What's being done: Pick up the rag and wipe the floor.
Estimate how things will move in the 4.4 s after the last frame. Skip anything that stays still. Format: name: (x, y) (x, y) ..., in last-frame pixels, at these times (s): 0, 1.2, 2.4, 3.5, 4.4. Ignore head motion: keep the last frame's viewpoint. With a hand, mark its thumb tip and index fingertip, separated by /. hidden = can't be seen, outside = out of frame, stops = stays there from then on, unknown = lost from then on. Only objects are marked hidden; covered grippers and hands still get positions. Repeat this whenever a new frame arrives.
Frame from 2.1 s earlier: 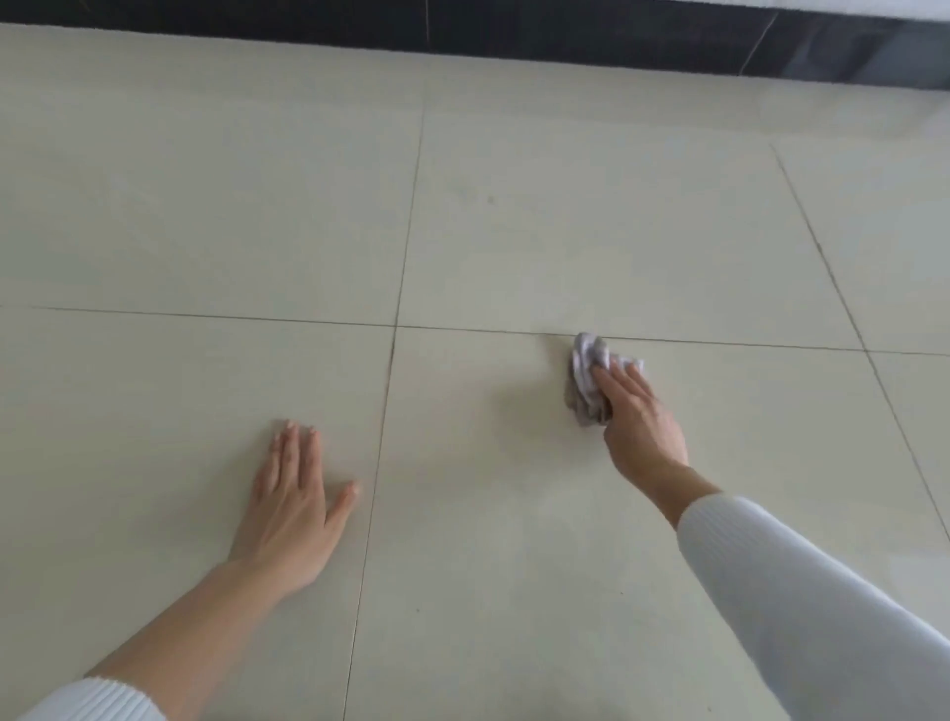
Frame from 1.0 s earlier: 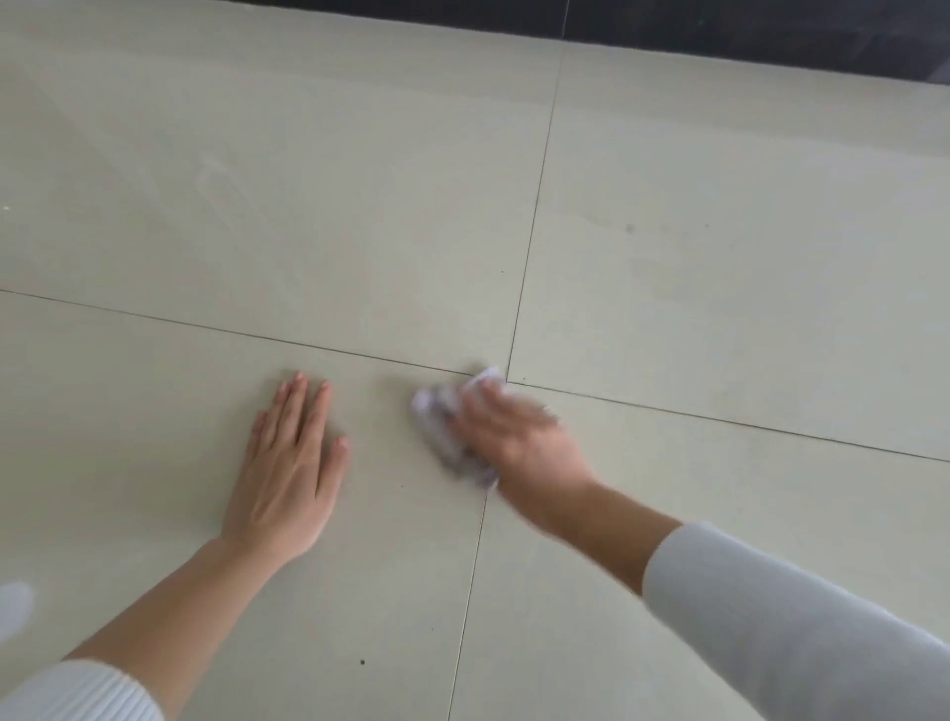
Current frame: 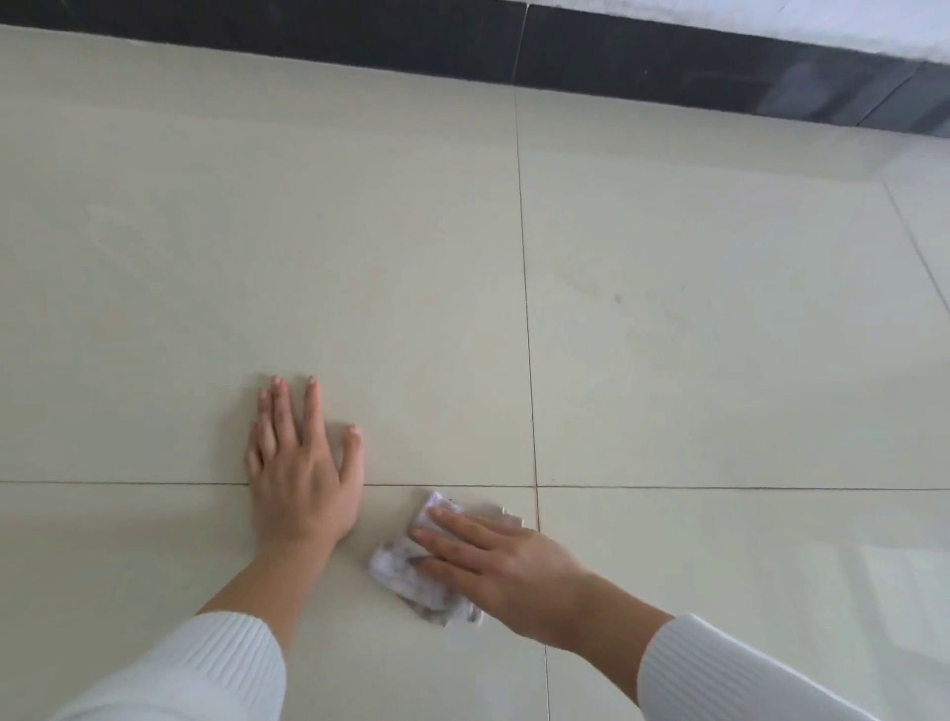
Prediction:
grey cloth rag: (436, 560) (510, 237) (307, 280) (295, 323) (188, 421)
left hand: (350, 433)/(310, 390) (328, 387)/(228, 338) (320, 373)/(219, 329) (232, 386)/(197, 339) (72, 366)/(32, 360)
right hand: (473, 568)/(427, 557) (537, 254)/(504, 213) (330, 277)/(286, 268) (329, 351)/(277, 314) (249, 430)/(172, 416)

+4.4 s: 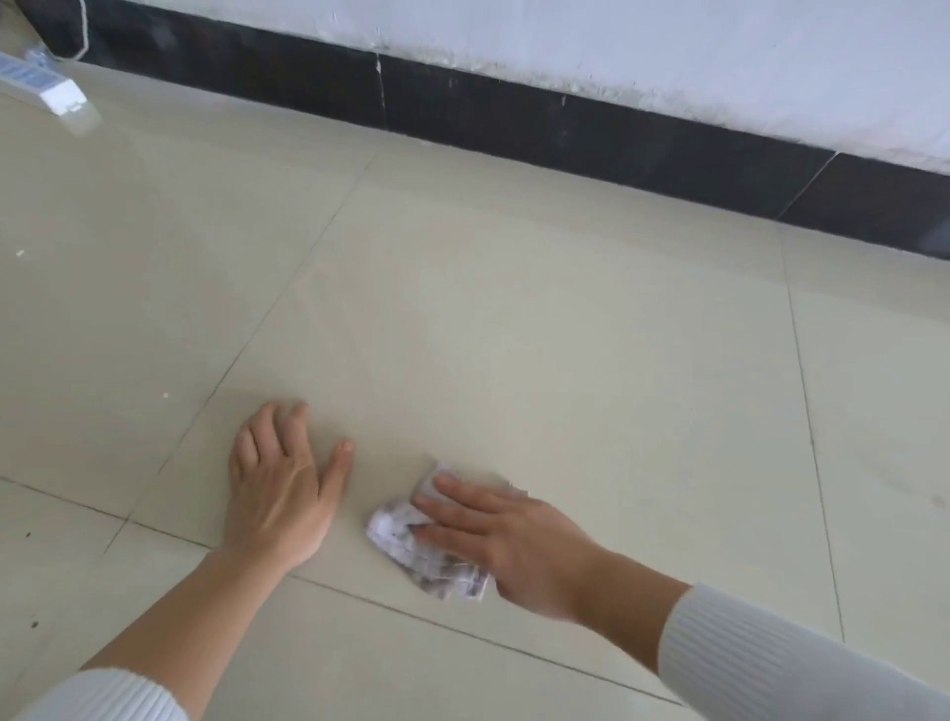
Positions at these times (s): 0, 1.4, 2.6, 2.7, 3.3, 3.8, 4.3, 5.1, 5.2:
grey cloth rag: (436, 534) (459, 226) (380, 561) (362, 658) (717, 576) outside outside (685, 681) outside
left hand: (344, 447)/(300, 425) (343, 439)/(309, 403) (331, 435)/(309, 399) (336, 438)/(309, 399) (330, 493)/(319, 432) (347, 680)/(337, 591) outside/(304, 700) outside/(306, 704) outside/(311, 697)
right hand: (493, 559)/(425, 526) (468, 241)/(456, 211) (423, 601)/(367, 555) (408, 703)/(348, 645) (752, 635)/(718, 540) outside outside outside/(689, 642) outside/(579, 699)

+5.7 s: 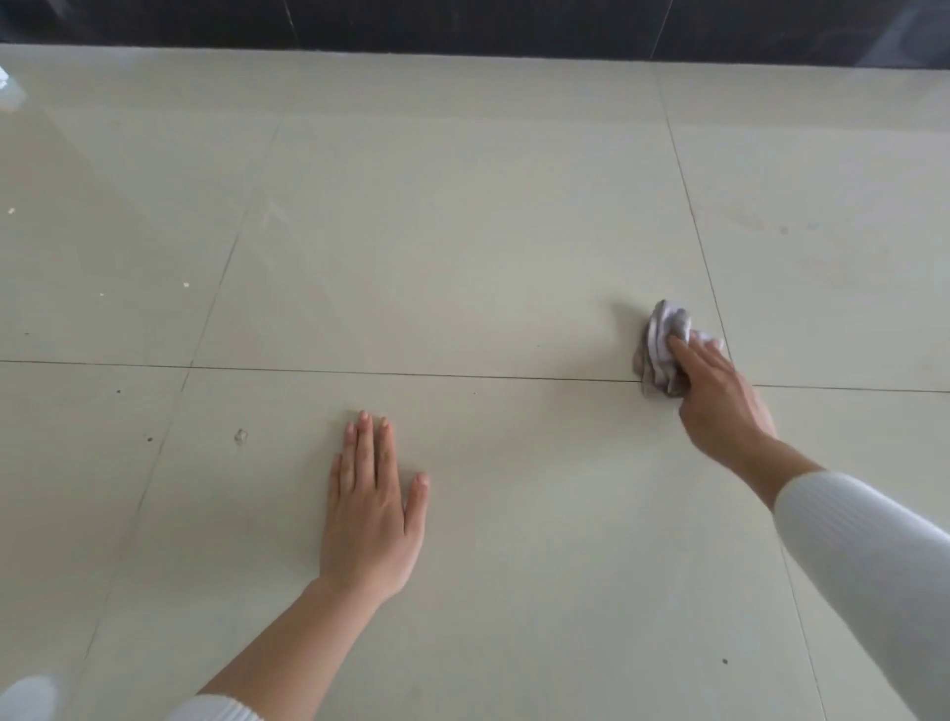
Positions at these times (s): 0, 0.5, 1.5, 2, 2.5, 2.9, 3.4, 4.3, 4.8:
grey cloth rag: (669, 349) (405, 532) (492, 565) (613, 604) (536, 576) (517, 571) hidden hidden hidden
left hand: (419, 474)/(379, 421) (308, 492)/(279, 448) (342, 561)/(327, 501) (460, 540)/(435, 480) (447, 554)/(440, 482) (452, 537)/(441, 474) outside unknown
right hand: (701, 390)/(667, 328) (463, 565)/(391, 546) (558, 580)/(479, 543) (664, 664)/(603, 580) (568, 557)/(558, 494) (556, 560)/(562, 550) unknown

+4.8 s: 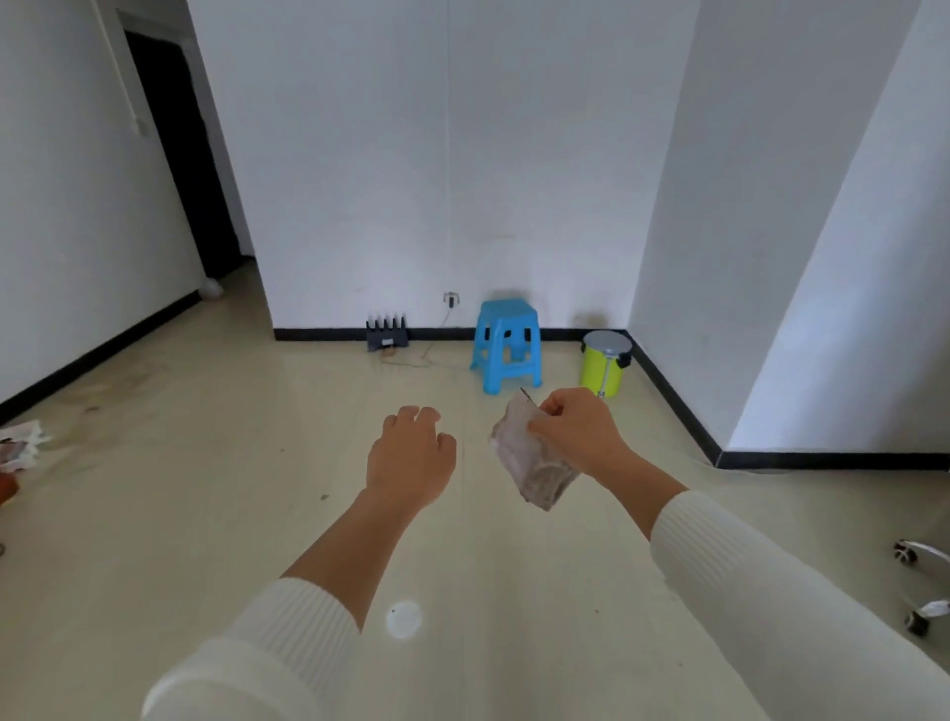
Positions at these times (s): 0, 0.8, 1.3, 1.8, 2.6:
grey cloth rag: (533, 449) (506, 256) (514, 240) (522, 245) (507, 286)
left hand: (438, 431)/(435, 410) (454, 256)/(451, 252) (479, 240)/(477, 238) (496, 249)/(495, 247) (500, 302)/(493, 301)
right hand: (536, 421)/(536, 427) (509, 246)/(508, 248) (517, 233)/(516, 234) (525, 241)/(524, 241) (508, 286)/(509, 287)

